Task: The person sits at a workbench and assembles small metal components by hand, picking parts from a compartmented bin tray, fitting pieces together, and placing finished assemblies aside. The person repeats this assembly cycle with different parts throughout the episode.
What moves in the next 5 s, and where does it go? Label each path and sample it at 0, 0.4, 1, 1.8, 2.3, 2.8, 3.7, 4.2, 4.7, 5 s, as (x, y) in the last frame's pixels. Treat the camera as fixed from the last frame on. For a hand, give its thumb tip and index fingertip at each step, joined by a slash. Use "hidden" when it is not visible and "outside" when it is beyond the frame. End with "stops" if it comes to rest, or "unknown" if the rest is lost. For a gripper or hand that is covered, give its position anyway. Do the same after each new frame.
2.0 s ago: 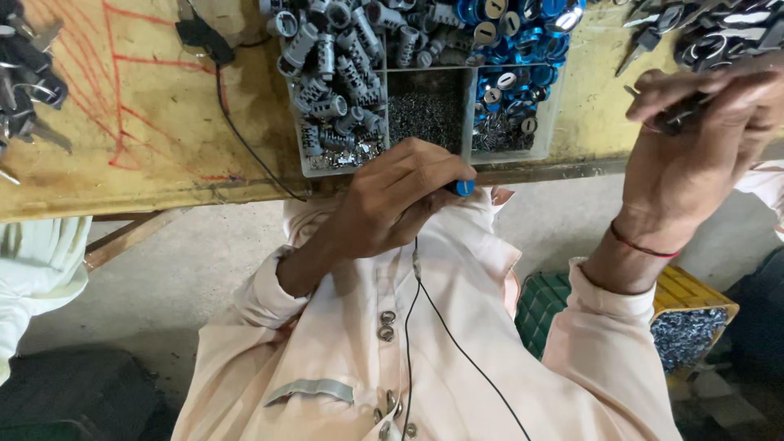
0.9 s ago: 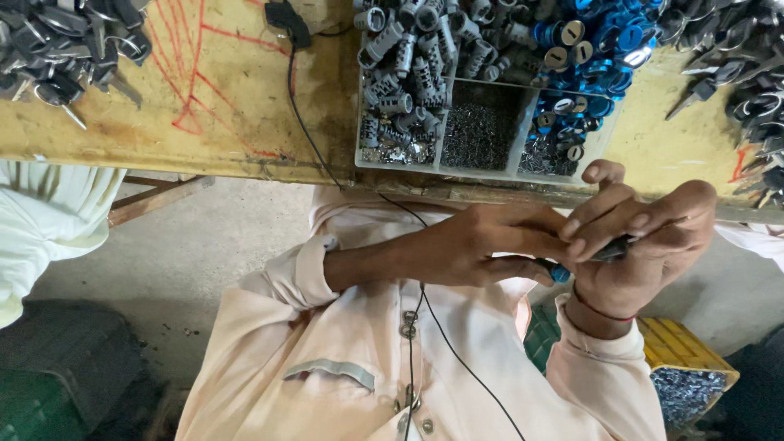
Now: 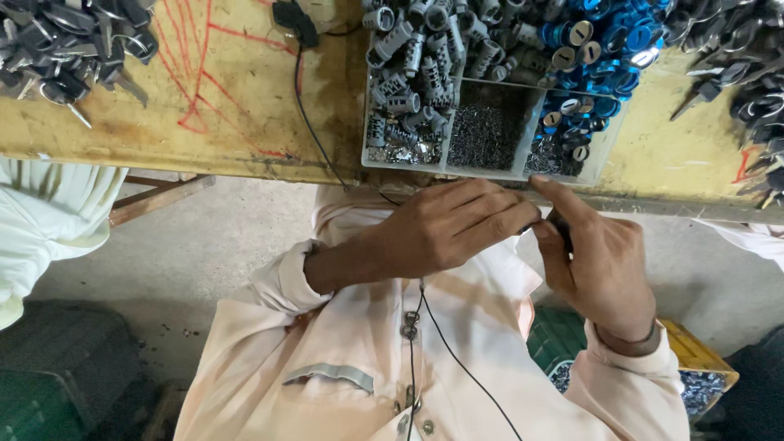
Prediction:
lock cylinder with blue cap: (519, 227) (524, 238) (530, 251) (634, 198) stops
pair of black-headed keys: (557, 225) (552, 236) (546, 255) (613, 233) stops
small metal lock shutter: hidden hidden hidden hidden hidden (508, 225) (512, 244) stops
left hand: (502, 227)/(528, 202) (505, 236)/(533, 211) (518, 260)/(534, 231) (428, 188)/(431, 188) (450, 207)/(449, 196) (494, 227)/(501, 214) (497, 253)/(505, 238) (504, 246)/(507, 233) (506, 248)/(505, 238) (510, 250)/(509, 239)
right hand: (564, 234)/(573, 203) (550, 236)/(557, 195) (543, 256)/(551, 203) (494, 192)/(501, 185) (501, 194)/(504, 188) (516, 233)/(516, 227) (510, 248)/(529, 233) (557, 213)/(566, 211) (574, 206)/(583, 205) (568, 207)/(582, 207)

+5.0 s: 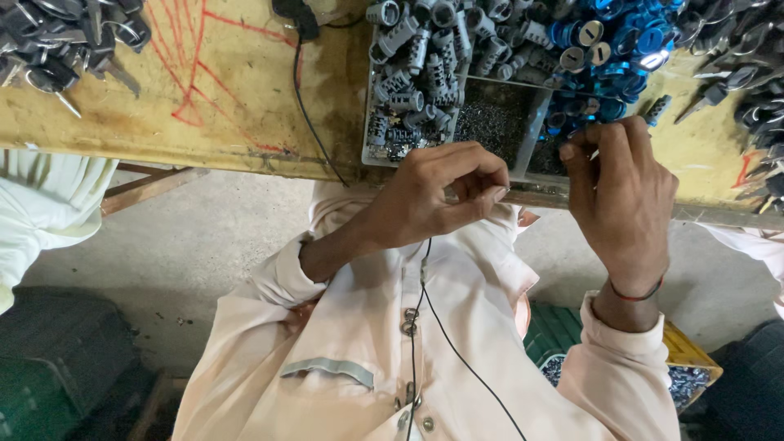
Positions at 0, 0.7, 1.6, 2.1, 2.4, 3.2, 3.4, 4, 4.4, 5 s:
grey lock cylinder: hidden hidden hidden hidden hidden (527, 186) (511, 190) (513, 209) (515, 222) (521, 222)
small metal lock shutter: (506, 190) (530, 188) (532, 206) (508, 213) (503, 219) (503, 199) (501, 187) hidden hidden hidden
left hand: (501, 197)/(499, 184) (511, 190)/(523, 180) (514, 209)/(520, 199) (499, 222)/(504, 213) (491, 225)/(499, 221) (489, 195)/(497, 194) (492, 196)/(487, 193) (505, 221)/(510, 197) (502, 234)/(513, 221) (507, 234)/(521, 225)
right hand: (572, 151)/(588, 149) (548, 188)/(542, 188) (540, 205)/(554, 197) (519, 211)/(529, 206) (541, 122)/(548, 111) (522, 191)/(531, 148) (523, 192)/(517, 172) (510, 205)/(528, 176) (576, 153)/(585, 152) (589, 150)/(598, 153)

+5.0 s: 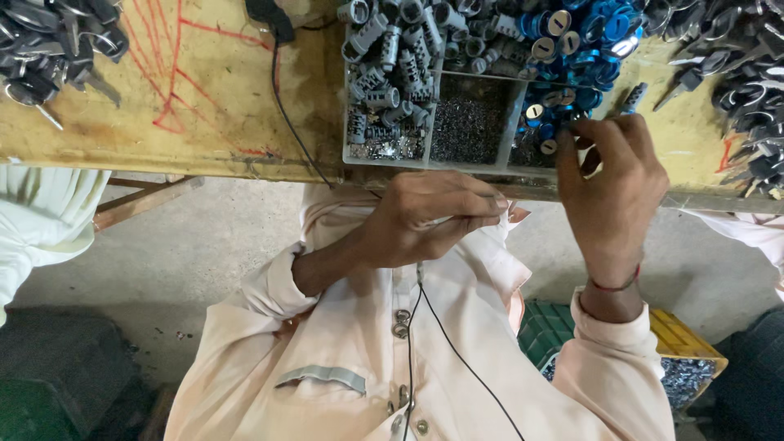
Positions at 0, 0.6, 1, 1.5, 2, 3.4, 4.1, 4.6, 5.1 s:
grey lock cylinder: (500, 208) (496, 196) (501, 213) (507, 234) (509, 219) hidden hidden hidden hidden
blue lock cap: (573, 130) (511, 196) (500, 199) (524, 236) (525, 223) hidden hidden hidden hidden
left hand: (487, 222)/(499, 211) (481, 214)/(486, 202) (492, 222)/(495, 207) (517, 241)/(529, 217) (523, 232)/(533, 207) (457, 204)/(453, 190) (416, 178)/(419, 181) (414, 192)/(422, 173) (458, 201)/(466, 183)
right hand: (568, 135)/(576, 138) (512, 211)/(516, 183) (512, 205)/(520, 191) (594, 193)/(604, 167) (615, 166)/(644, 160) (534, 187)/(554, 157) (475, 179)/(484, 169) (484, 174)/(489, 166) (501, 174)/(502, 173)

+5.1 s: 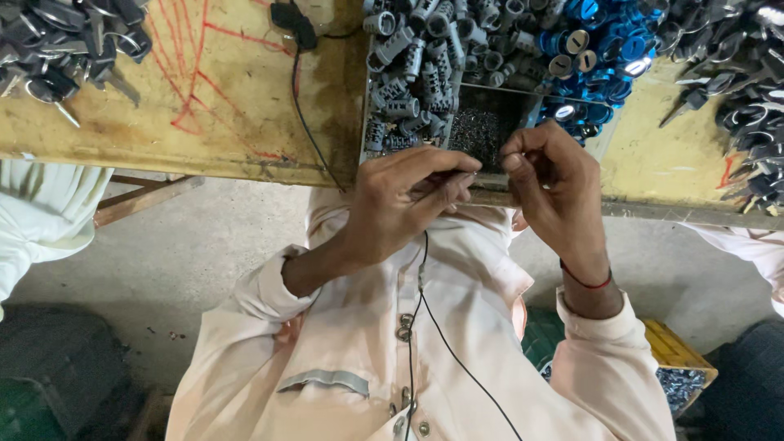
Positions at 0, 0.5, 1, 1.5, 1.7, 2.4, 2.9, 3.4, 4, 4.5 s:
small metal lock shutter: (475, 172) (498, 172) (495, 171) (496, 188) (492, 194) (489, 205) (500, 209) (493, 218) (474, 227) (459, 226)
left hand: (459, 181)/(469, 162) (484, 174)/(492, 155) (482, 176)/(492, 156) (485, 192)/(487, 178) (485, 200)/(486, 188) (480, 208)/(483, 196) (491, 215)/(496, 203) (482, 221)/(487, 211) (465, 228)/(471, 222) (457, 234)/(460, 222)
right hand: (507, 156)/(508, 154) (509, 176)/(502, 178) (510, 174)/(502, 180) (505, 186)/(515, 175) (527, 181)/(528, 172) (532, 182)/(542, 179) (504, 213)/(516, 208) (498, 220)/(505, 217) (480, 225)/(482, 224) (475, 233)/(474, 228)

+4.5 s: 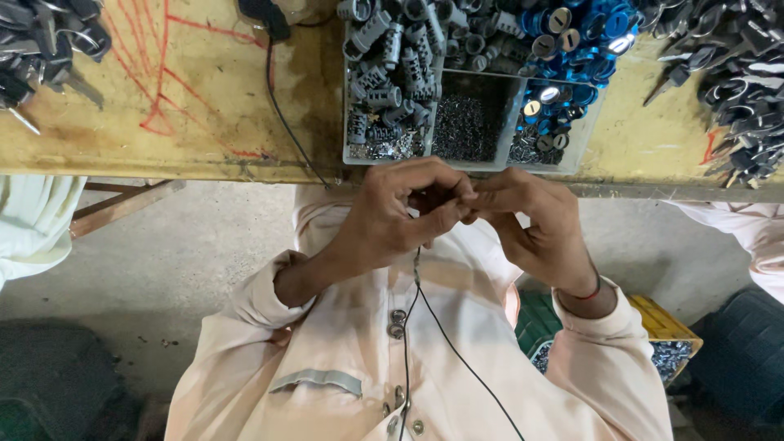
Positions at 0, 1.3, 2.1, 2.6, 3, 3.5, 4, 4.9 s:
grey lock cylinder: hidden (481, 197) (466, 221) (476, 228) (487, 203) (483, 207) stops
blue lock cap: hidden hidden hidden (546, 154) (500, 209) (488, 216) (491, 213) (492, 209)
pair of black-headed keys: (677, 75) (677, 75) (677, 75) (677, 75) (677, 75) (677, 75) (646, 110) (617, 132)
left hand: (462, 211)/(465, 198) (469, 207)/(459, 202) (464, 232)/(464, 216) (470, 238)/(475, 225) (471, 219)/(477, 211) (483, 233)/(492, 218) (485, 221)/(497, 201) (486, 216)/(496, 198)
right hand: (482, 211)/(482, 204) (504, 188)/(492, 185) (533, 177)/(535, 167) (554, 153)/(560, 145) (504, 223)/(504, 197) (496, 221)/(506, 195) (659, 138)/(654, 109) (624, 151)/(627, 131)

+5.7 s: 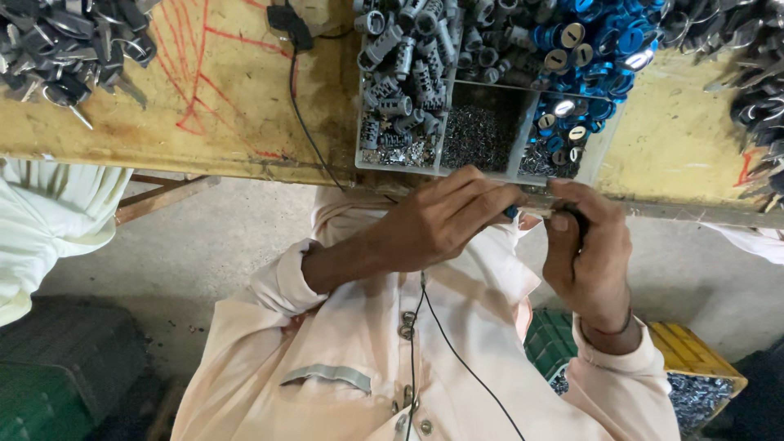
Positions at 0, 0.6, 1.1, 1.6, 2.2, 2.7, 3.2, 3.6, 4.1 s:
grey lock cylinder: (500, 214) (513, 233) (681, 118) stops
blue lock cap: (511, 212) (524, 233) (678, 129) stops
pair of black-headed keys: (571, 220) (612, 194) (660, 162) stops
small metal lock shutter: hidden hidden hidden hidden hidden hidden (462, 187) (498, 184) (498, 197)
left hand: (501, 222)/(516, 193) (513, 244)/(525, 220) (420, 169)/(426, 160) (419, 169)/(422, 167) (421, 173)/(420, 176) (432, 182)/(423, 177) (457, 187)/(453, 176) (482, 190)/(494, 171) (484, 200)/(489, 185)
right hand: (560, 213)/(565, 189) (536, 236)/(535, 187) (664, 159)/(688, 124) (489, 163)/(497, 153) (484, 168)/(490, 157) (506, 160)/(506, 153) (515, 170)/(510, 167) (514, 185)/(501, 183) (507, 195)/(521, 182)

